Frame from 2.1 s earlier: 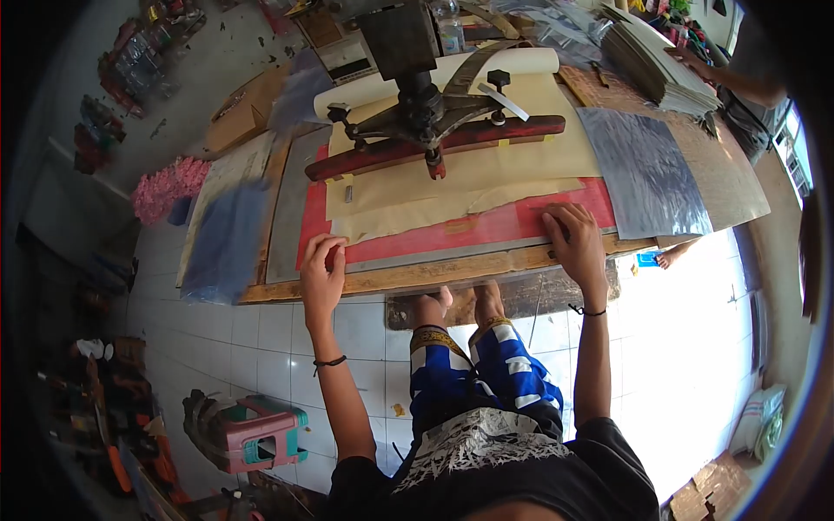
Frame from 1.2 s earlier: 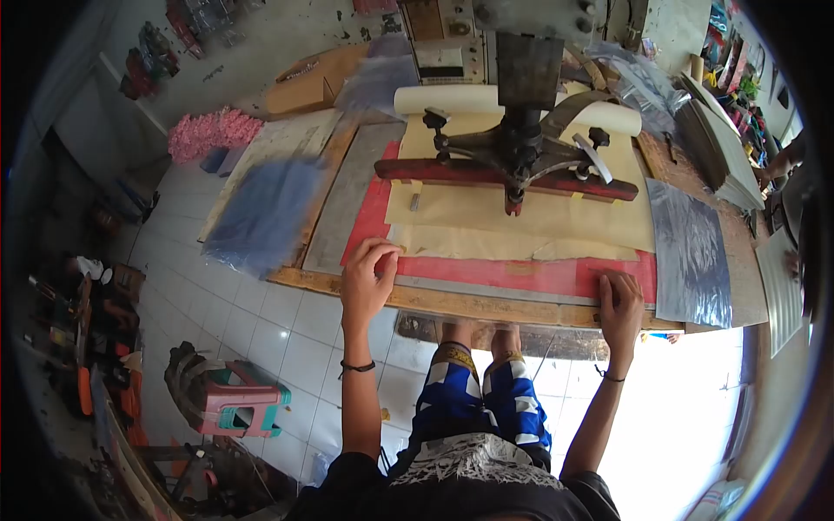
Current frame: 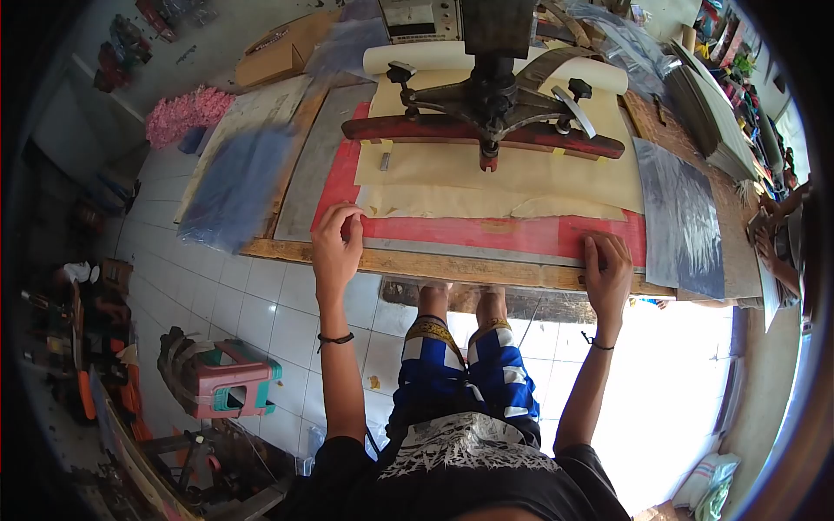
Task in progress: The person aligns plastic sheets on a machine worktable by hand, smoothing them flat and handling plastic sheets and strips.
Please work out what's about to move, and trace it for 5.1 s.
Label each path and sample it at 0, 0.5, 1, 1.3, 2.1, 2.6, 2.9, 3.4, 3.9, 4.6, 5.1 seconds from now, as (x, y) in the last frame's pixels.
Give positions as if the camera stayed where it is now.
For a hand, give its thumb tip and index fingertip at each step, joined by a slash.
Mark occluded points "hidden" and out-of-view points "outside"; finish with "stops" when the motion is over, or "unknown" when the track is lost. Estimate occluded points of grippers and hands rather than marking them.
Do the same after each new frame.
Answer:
clear plastic sheet: (474, 250) (475, 255) (456, 235) (451, 220) (455, 220) (476, 243) (494, 270) (507, 283) (524, 293) (505, 283) (485, 324)
left hand: (356, 216)/(357, 210) (356, 218)/(357, 212) (371, 197)/(369, 182) (388, 211)/(385, 186) (387, 208)/(388, 195) (387, 210)/(389, 197) (468, 229)/(472, 211) (511, 242)/(513, 231) (523, 268)/(530, 267) (503, 263)/(503, 263) (502, 281)/(498, 280)
right hand: (592, 241)/(591, 240) (592, 244)/(592, 242) (550, 233)/(550, 221) (530, 223)/(535, 200) (522, 232)/(521, 211) (555, 276)/(554, 249) (550, 307)/(552, 291) (561, 291)/(575, 266) (555, 268)/(576, 235) (523, 274)/(532, 251) (507, 288)/(514, 280)

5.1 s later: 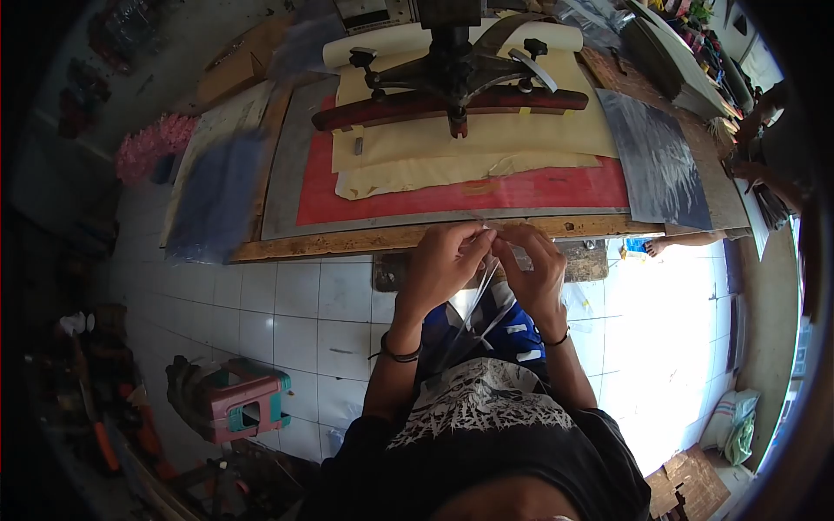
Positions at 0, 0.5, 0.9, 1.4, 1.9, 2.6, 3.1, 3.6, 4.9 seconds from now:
clear plastic sheet: (482, 280) (474, 295) (449, 285) (425, 266) (363, 256) (222, 196) hidden hidden hidden
left hand: (491, 235)/(487, 237) (454, 262)/(464, 261) (414, 287)/(437, 275) (359, 287)/(371, 276) (298, 262)/(311, 249) (168, 230)/(167, 230) (329, 192)/(338, 183) (376, 186)/(381, 180) (369, 182)/(374, 180)
right hand: (497, 242)/(502, 233) (529, 248)/(524, 247) (483, 285)/(491, 246) (512, 278)/(515, 267) (536, 250)/(539, 244) (556, 218)/(548, 229) (612, 172)/(605, 175) (615, 147)/(622, 137) (600, 92)/(603, 87)

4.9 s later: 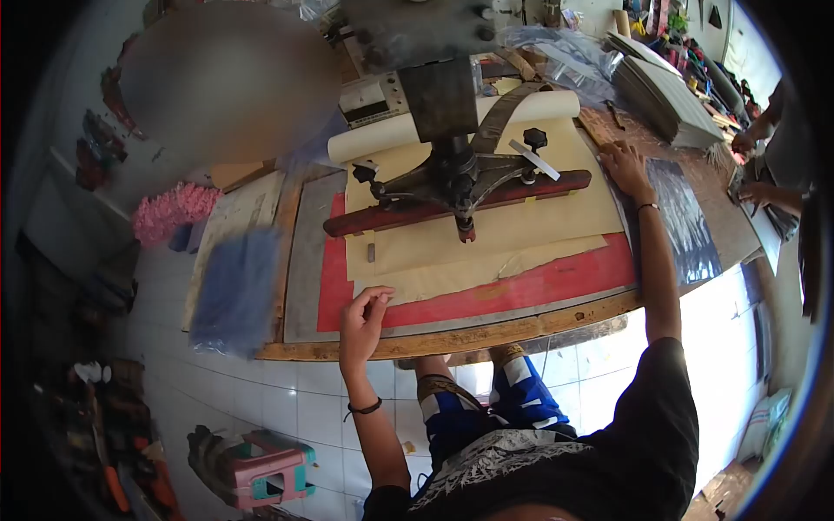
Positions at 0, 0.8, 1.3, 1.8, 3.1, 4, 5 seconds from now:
left hand: (383, 293)/(388, 290) (391, 294)/(393, 293) (394, 299)/(396, 292) (394, 299)/(397, 293) (393, 301)/(395, 295) (579, 297)/(591, 291) (650, 210)/(636, 177)
right hand: (601, 158)/(603, 151) (607, 166)/(603, 155) (607, 159)/(607, 159) (609, 157)/(607, 154) (608, 159)/(606, 157) (617, 176)/(615, 171) (671, 154)/(664, 150)

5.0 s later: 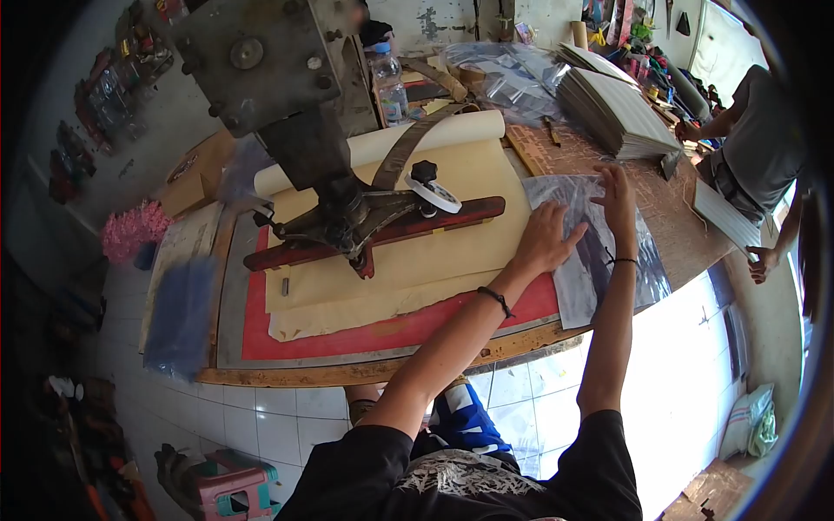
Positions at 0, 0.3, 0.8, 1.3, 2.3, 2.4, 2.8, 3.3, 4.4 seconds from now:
clear plastic sheet: (597, 237) (624, 224) (704, 307) (446, 356) (378, 353) (385, 353) (389, 349) (391, 347) (393, 333)
left hand: (579, 234)/(564, 199) (580, 244)/(573, 218) (615, 260)/(611, 238) (377, 338)/(397, 321) (306, 312)/(304, 308) (347, 331)/(339, 311) (365, 324)/(350, 293) (362, 336)/(346, 308) (350, 314)/(326, 282)
right hand: (606, 171)/(599, 167) (712, 195)/(714, 184) unknown

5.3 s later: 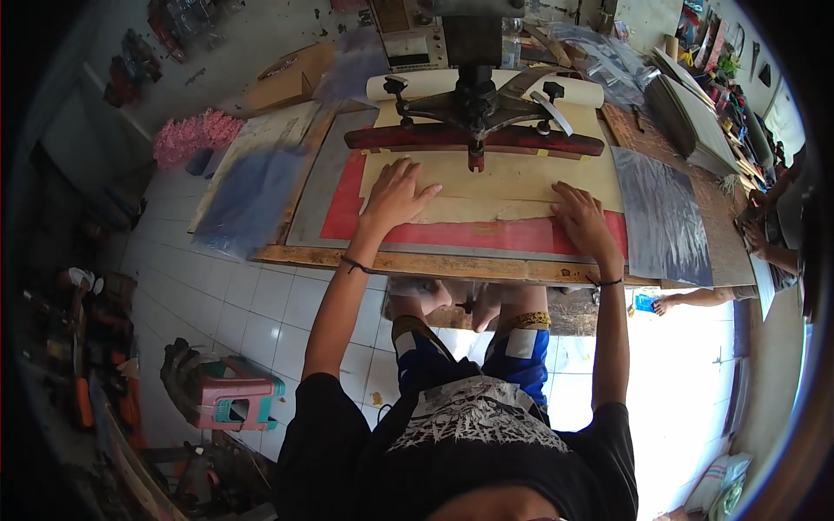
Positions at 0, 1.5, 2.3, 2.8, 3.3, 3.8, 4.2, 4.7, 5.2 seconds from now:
clear plastic sheet: (485, 224) (467, 211) (458, 225) (459, 224) (478, 237) stops
left hand: (438, 189)/(415, 161) (418, 181)/(400, 155) (389, 192)/(391, 179) (388, 189)/(389, 178) (376, 216)/(375, 202) (377, 212)/(377, 203) (376, 212)/(377, 204) (369, 209)/(368, 207) (359, 209)/(345, 229)
right hand: (556, 207)/(557, 188) (511, 191)/(521, 169) (524, 199)/(525, 188) (526, 196)/(525, 187) (585, 224)/(581, 227) stops

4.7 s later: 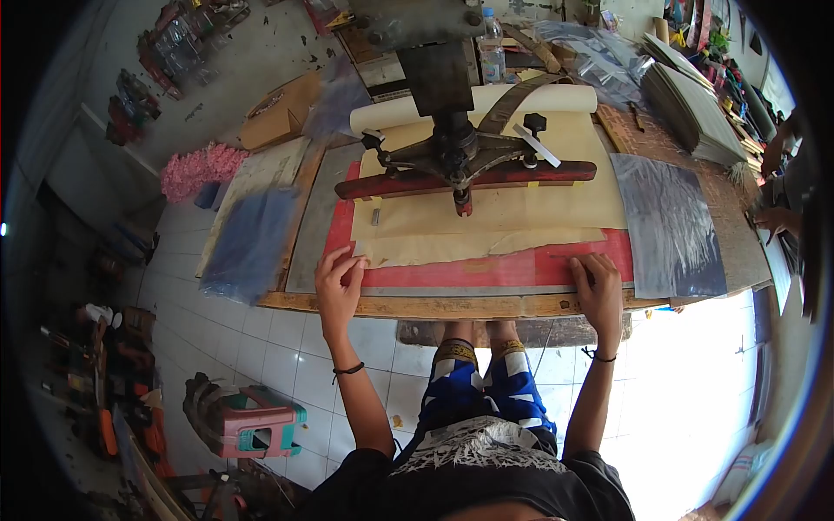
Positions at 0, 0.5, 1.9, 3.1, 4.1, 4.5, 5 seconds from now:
left hand: (360, 262)/(360, 258) (350, 262)/(339, 282) (355, 263)/(345, 281) stops
right hand: (575, 261)/(575, 262) (576, 258)/(577, 260) (575, 260)/(576, 264) (559, 273)/(559, 270) (526, 292)/(526, 263) (524, 293)/(526, 264) (528, 285)/(527, 264)

